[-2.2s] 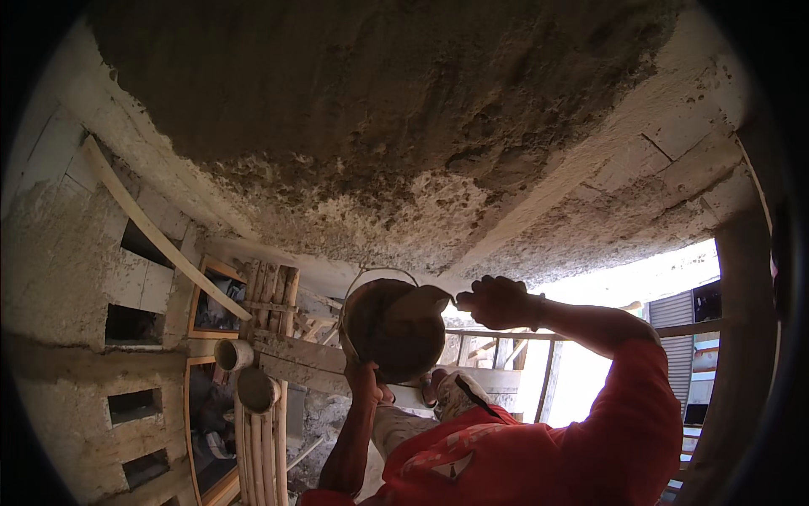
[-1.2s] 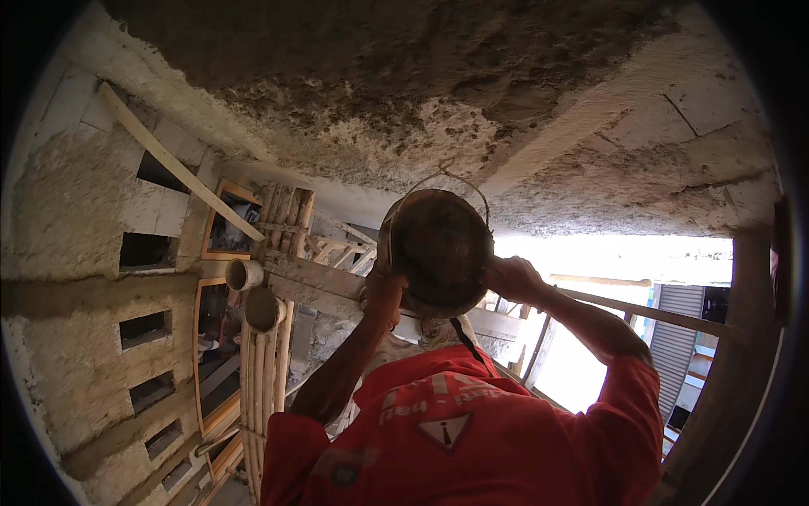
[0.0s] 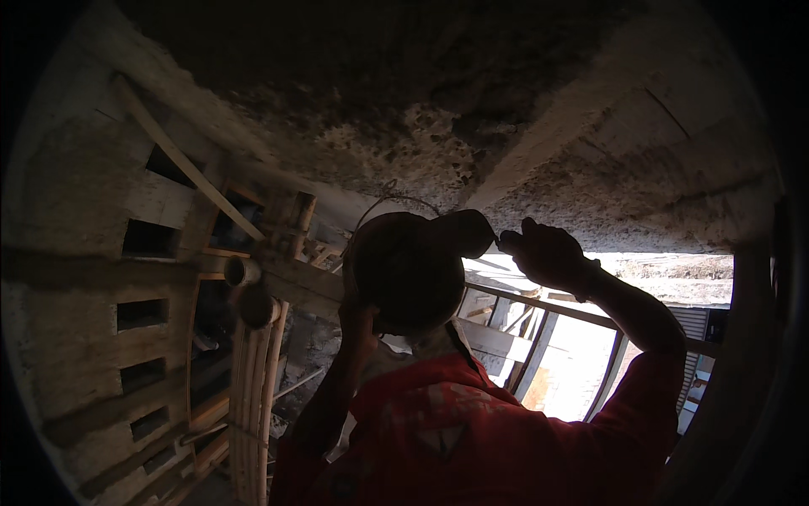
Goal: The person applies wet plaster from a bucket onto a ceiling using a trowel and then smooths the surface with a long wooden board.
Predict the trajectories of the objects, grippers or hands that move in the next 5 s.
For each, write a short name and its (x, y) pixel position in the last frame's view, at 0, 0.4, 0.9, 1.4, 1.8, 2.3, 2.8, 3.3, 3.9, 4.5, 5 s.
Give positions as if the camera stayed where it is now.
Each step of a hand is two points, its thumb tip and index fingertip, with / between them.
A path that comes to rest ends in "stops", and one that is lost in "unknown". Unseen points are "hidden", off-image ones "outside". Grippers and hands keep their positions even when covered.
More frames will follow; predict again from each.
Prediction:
dark plaster bucket with wire handle: (402, 275) (410, 273) (392, 295) (372, 309) (379, 290) (412, 272) (408, 267) (408, 282) (402, 290) (405, 282) (425, 265)
metal trowel with wooden handle: (460, 235) (488, 159) (528, 114) (475, 129) (414, 236) (431, 279) (432, 281) (471, 277) (515, 168) (455, 235) (447, 282)
left hand: (377, 310)/(368, 289) (381, 307)/(372, 290) (368, 328)/(357, 317) (357, 352)/(348, 344) (354, 323)/(349, 310) (380, 309)/(371, 279) (374, 287)/(372, 284) (379, 301)/(373, 282) (371, 311)/(368, 305) (377, 310)/(372, 299) (392, 292)/(386, 271)
right hand: (520, 257)/(509, 242) (531, 182)/(527, 169) (584, 151)/(580, 133) (493, 162)/(484, 151) (473, 242)/(469, 234) (463, 287)/(456, 276) (484, 294)/(480, 284) (573, 280)/(553, 241) (582, 188)/(572, 169) (511, 240)/(502, 227) (480, 288)/(478, 280)

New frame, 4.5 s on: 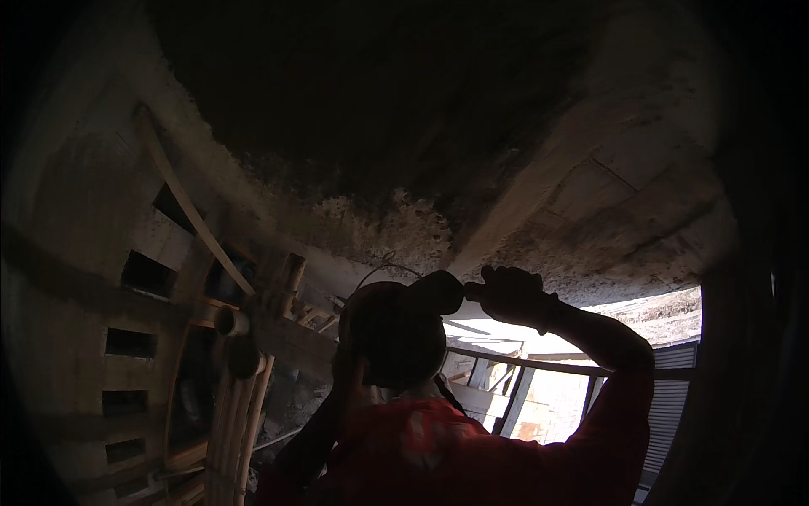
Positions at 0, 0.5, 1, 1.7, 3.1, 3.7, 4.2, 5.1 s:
dark plaster bucket with wire handle: (392, 335) (410, 320) (387, 318) (335, 345) (351, 317) (322, 336) (347, 318) (332, 341)
metal trowel with wooden handle: (435, 295) (428, 335) (409, 323) (468, 191) (375, 326) (410, 207) (371, 275) (434, 200)
left hand: (366, 358)/(362, 348) (381, 341)/(376, 324) (362, 344)/(358, 327) (316, 372)/(306, 359) (328, 342)/(321, 322) (303, 364)/(292, 350) (324, 346)/(319, 328) (314, 368)/(305, 351)
right hand: (481, 298)/(474, 288) (456, 340)/(455, 334) (446, 327)/(445, 317) (499, 190)/(499, 177) (417, 327)/(416, 318) (433, 203)/(432, 192) (420, 282)/(417, 272) (469, 210)/(462, 201)

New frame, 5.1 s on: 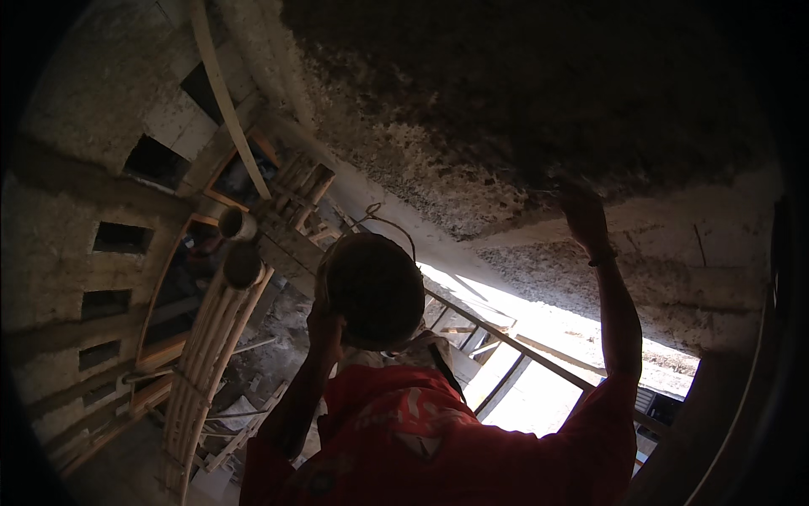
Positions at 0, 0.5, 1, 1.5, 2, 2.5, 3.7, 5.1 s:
dark plaster bucket with wire handle: (370, 291) (364, 294) (362, 298) (397, 272) (396, 273) (357, 298) (400, 283) (365, 307)
metal trowel with wooden handle: (531, 175) (399, 230) (501, 151) (416, 282) (415, 283) (378, 265) (480, 122) (468, 136)
left hand: (344, 320)/(333, 294) (338, 327)/(320, 292) (336, 326)/(329, 306) (368, 288)/(355, 258) (359, 295)/(356, 273) (327, 320)/(316, 288) (366, 309)/(360, 285) (338, 334)/(332, 316)
right hand: (563, 201)/(559, 189) (488, 253)/(478, 220) (531, 193)/(523, 170) (447, 287)/(447, 281) (454, 291)/(457, 284) (483, 277)/(470, 243) (525, 159)/(522, 152) (512, 168)/(511, 143)

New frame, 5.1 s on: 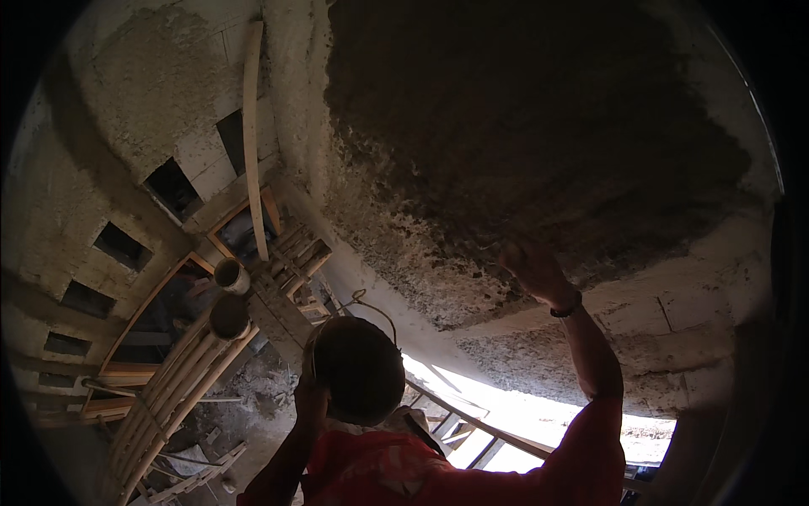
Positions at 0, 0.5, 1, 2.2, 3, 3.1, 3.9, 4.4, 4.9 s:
dark plaster bucket with wire handle: (355, 371) (404, 342) (411, 346) (361, 360) (394, 369) (394, 370) (376, 365) (362, 366) (393, 355)
metal trowel with wooden handle: (468, 231) (421, 342) (422, 369) (457, 306) (567, 169) (573, 163) (660, 141) (670, 49) (437, 325)
left hand: (328, 391)/(323, 375) (370, 357)/(366, 335) (376, 361)/(378, 343) (330, 385)/(322, 360) (363, 389)/(356, 366) (362, 389)/(356, 366) (343, 385)/(337, 363) (336, 388)/(328, 368) (359, 374)/(356, 351)
right hand: (500, 259)/(501, 239) (456, 357)/(456, 350) (455, 391)/(453, 374) (597, 342)/(579, 279) (615, 207)/(620, 192) (623, 202)/(626, 189) (707, 204)/(713, 167) (687, 130)/(678, 133) (485, 337)/(478, 329)

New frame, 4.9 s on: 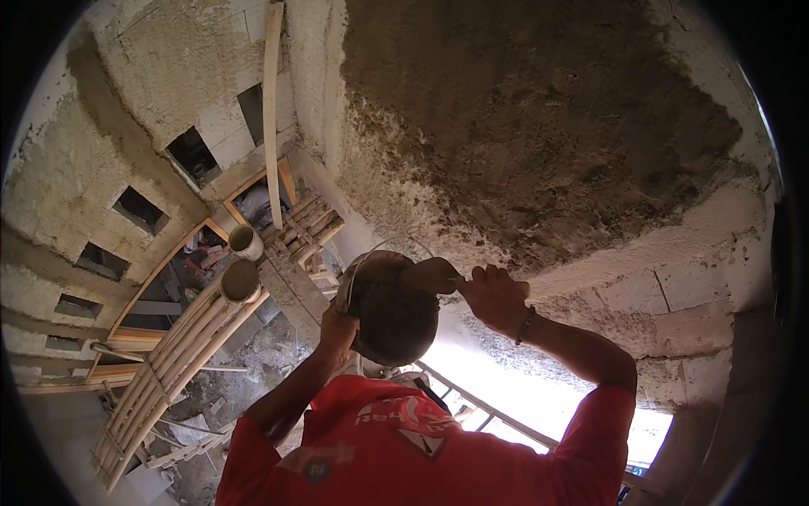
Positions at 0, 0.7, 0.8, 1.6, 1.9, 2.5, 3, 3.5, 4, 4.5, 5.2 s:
dark plaster bucket with wire handle: (389, 307) (409, 294) (406, 293) (405, 297) (402, 308) (389, 318) (404, 319) (395, 319) (386, 315) (372, 313) (408, 287)
metal trowel with wooden handle: (431, 276) (414, 308) (416, 305) (428, 304) (472, 219) (721, 86) (596, 98) (720, 120) (541, 21) (543, 115) (406, 302)
left hand: (356, 324)/(355, 303) (370, 310)/(372, 281) (368, 310)/(371, 284) (370, 315)/(368, 294) (368, 325)/(364, 305) (361, 337)/(355, 315) (370, 335)/(366, 313) (367, 334)/(363, 311) (354, 332)/(350, 315) (343, 330)/(338, 310) (373, 300)/(375, 273)
right hand: (477, 291)/(470, 282) (446, 328)/(449, 320) (453, 330)/(455, 321) (479, 324)/(472, 311) (572, 270)/(578, 228) (741, 159)/(738, 143) (649, 146)/(652, 129) (741, 195)/(748, 176) (713, 171)/(693, 81) (594, 186)/(591, 164) (424, 318)/(424, 315)

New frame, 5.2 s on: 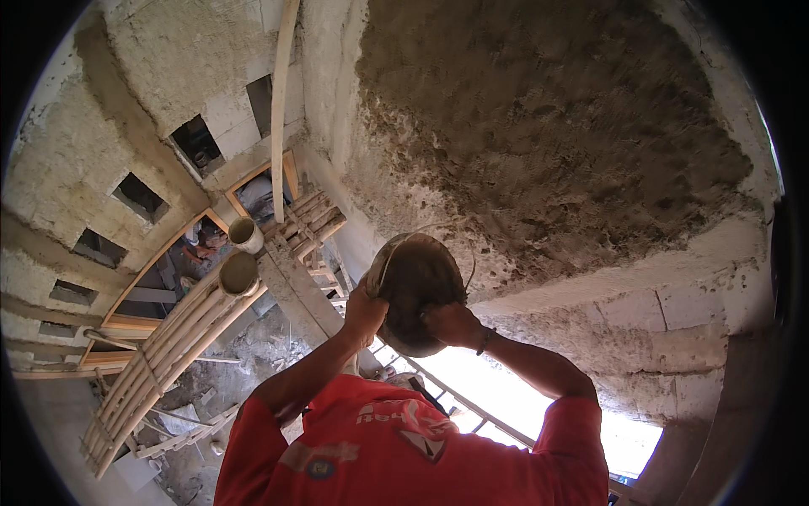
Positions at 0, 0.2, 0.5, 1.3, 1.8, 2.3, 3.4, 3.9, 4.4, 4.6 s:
dark plaster bucket with wire handle: (416, 293) (408, 294) (399, 285) (306, 292) (323, 293) (345, 291) (314, 314) (327, 334) (333, 297) (347, 293)
metal trowel with wooden handle: (412, 307) (412, 316) (410, 297) (354, 197) (403, 230) (437, 170) (357, 200) (259, 307) (352, 297) (358, 316)
left hand: (381, 306)/(383, 277) (372, 304)/(375, 274) (365, 298)/(368, 271) (285, 315)/(280, 296) (299, 315)/(294, 296) (316, 311)/(314, 289) (293, 338)/(287, 320) (304, 348)/(299, 333) (309, 323)/(303, 299) (319, 314)/(313, 289)
right hand: (429, 325)/(429, 321) (438, 330)/(440, 322) (447, 322)/(449, 313) (405, 214)/(403, 205) (451, 247)/(449, 232) (455, 198)/(461, 190) (404, 228)/(400, 209) (338, 310)/(316, 288) (390, 297)/(387, 292) (383, 323)/(382, 322)

